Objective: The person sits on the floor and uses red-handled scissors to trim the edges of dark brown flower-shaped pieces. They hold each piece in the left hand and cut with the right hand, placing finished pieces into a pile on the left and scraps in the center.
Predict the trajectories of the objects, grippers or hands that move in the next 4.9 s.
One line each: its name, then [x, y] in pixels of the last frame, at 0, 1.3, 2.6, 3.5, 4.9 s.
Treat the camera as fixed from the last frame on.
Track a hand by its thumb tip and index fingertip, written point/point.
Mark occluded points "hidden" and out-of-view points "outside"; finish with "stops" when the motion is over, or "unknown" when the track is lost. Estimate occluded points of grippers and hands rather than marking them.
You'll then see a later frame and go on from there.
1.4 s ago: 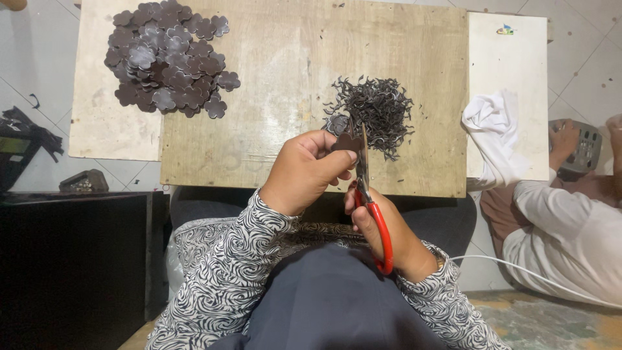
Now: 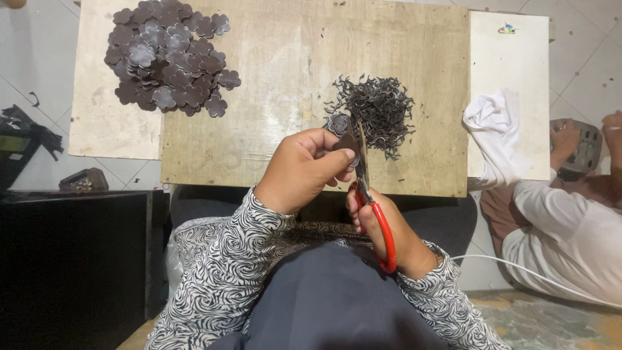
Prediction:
dark brown flower-shaped piece: [348, 149] [356, 157] [366, 157] [357, 158] [353, 148]
left hand: [348, 152]/[349, 156] [356, 156]/[357, 159] [362, 162]/[361, 165] [352, 152]/[353, 150] [343, 146]/[344, 134]
right hand: [365, 209]/[352, 213] [378, 208]/[354, 216] [372, 198]/[356, 209] [374, 218]/[347, 209] [369, 206]/[346, 211]

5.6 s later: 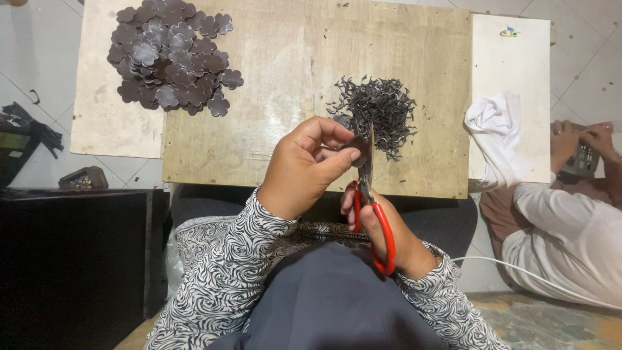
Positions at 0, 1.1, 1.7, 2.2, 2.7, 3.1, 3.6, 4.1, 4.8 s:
left hand: [353, 153]/[348, 138] [361, 160]/[362, 153] [357, 153]/[359, 153] [356, 151]/[358, 149] [358, 148]/[358, 147] [362, 149]/[362, 149] [362, 150]/[362, 150] [361, 151]/[361, 151] [349, 148]/[348, 146]
right hand: [367, 208]/[343, 206] [370, 202]/[354, 209] [373, 207]/[346, 209] [369, 197]/[355, 209] [369, 203]/[349, 204] [368, 193]/[356, 207] [368, 195]/[355, 206] [372, 195]/[358, 209] [363, 195]/[356, 211]

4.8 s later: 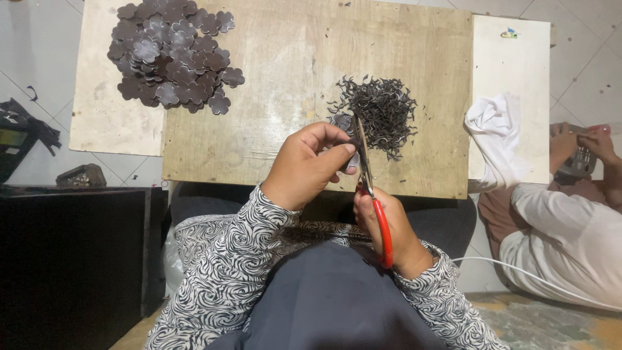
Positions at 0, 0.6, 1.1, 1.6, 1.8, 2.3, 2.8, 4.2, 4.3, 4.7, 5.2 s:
dark brown flower-shaped piece: [350, 156] [340, 142] [346, 144] [352, 140] [354, 140] [350, 143] [347, 138] [349, 140] [348, 142] [350, 140] [346, 137]
left hand: [349, 147]/[349, 145] [346, 145]/[346, 136] [351, 145]/[349, 140] [357, 144]/[352, 142] [359, 144]/[353, 142] [356, 143]/[351, 141] [345, 140]/[347, 131] [355, 147]/[355, 146] [356, 149]/[355, 150] [353, 145]/[354, 150] [349, 142]/[349, 148]

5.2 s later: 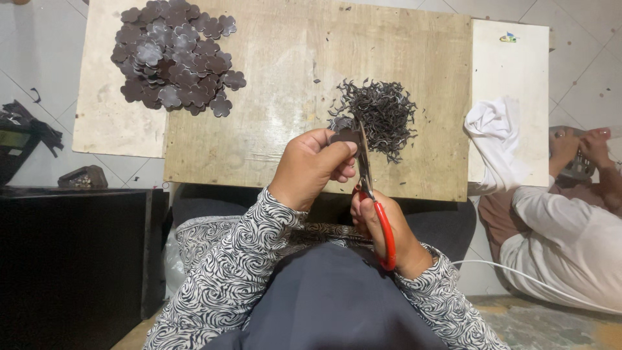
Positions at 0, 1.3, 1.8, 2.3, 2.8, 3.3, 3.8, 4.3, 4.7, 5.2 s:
red-handled scissors: [368, 190] [365, 192] [367, 195] [372, 193] [369, 191] [380, 180] [385, 171] [409, 159] [409, 158] [435, 159]
dark brown flower-shaped piece: [346, 140] [347, 146] [356, 158] [361, 163] [354, 156] [345, 143] [332, 121] [306, 140] [189, 74] hidden
left hand: [349, 145]/[349, 150] [349, 151]/[349, 153] [354, 160]/[352, 161] [361, 168]/[356, 172] [354, 163]/[354, 158] [334, 138]/[347, 138] [291, 114]/[333, 114] [299, 140]/[312, 136] [210, 92]/[200, 92] [321, 138]/[308, 114]
right hand: [367, 199]/[360, 216] [366, 204]/[356, 219] [369, 207]/[349, 215] [369, 201]/[353, 212] [370, 198]/[359, 217] [381, 185]/[368, 207] [383, 175]/[370, 192] [401, 156]/[392, 175] [394, 157]/[391, 176] [417, 154]/[414, 171]

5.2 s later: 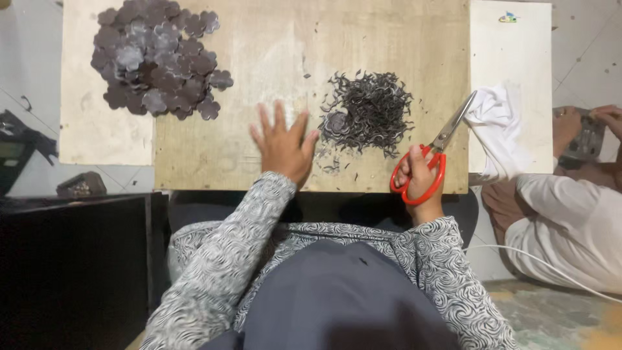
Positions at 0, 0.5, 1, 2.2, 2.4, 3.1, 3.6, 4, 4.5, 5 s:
red-handled scissors: [434, 150] [432, 149] [432, 148] [433, 149] [428, 153] [443, 155] [409, 180] [365, 203] stops
dark brown flower-shaped piece: [336, 122] [340, 134] [342, 133] [344, 128] [349, 130] [371, 171] [340, 160] [324, 157] [323, 159] [329, 158]
left hand: [317, 134]/[301, 110] [331, 129]/[327, 121] [341, 140]/[331, 127] [339, 127]/[331, 116] [338, 129]/[340, 124] [345, 166]/[341, 147] [340, 159]/[341, 142] [332, 151]/[328, 150] [334, 155]/[329, 154] [340, 157]/[334, 156]
right hand: [416, 145]/[413, 163] [411, 147]/[405, 167] [412, 146]/[406, 164] [412, 147]/[409, 164] [407, 150]/[399, 165] [381, 171]/[399, 176] [370, 202]/[376, 200] [345, 230]/[341, 213] [350, 233]/[338, 214] [352, 230]/[339, 216]

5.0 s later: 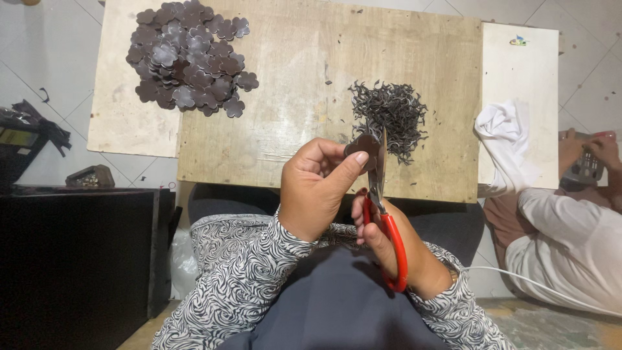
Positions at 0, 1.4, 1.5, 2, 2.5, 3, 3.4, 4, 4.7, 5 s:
dark brown flower-shaped piece: [363, 153] [351, 154] [351, 154] [351, 153] [359, 162] [360, 169] [365, 172] [365, 167] [354, 159] [347, 163]
left hand: [359, 159]/[353, 158] [346, 156]/[343, 153] [345, 156]/[342, 153] [346, 158]/[344, 155] [355, 166]/[354, 161] [359, 171]/[358, 170] [363, 174]/[359, 179] [363, 169]/[364, 166] [353, 156]/[353, 155] [346, 159]/[347, 160]
right hand: [368, 228]/[353, 217] [371, 218]/[360, 230] [372, 217]/[361, 230] [367, 220]/[357, 228] [380, 225]/[356, 230] [380, 218]/[357, 229] [376, 214]/[359, 224] [379, 210]/[364, 224] [373, 211]/[364, 227] [374, 207]/[366, 224]

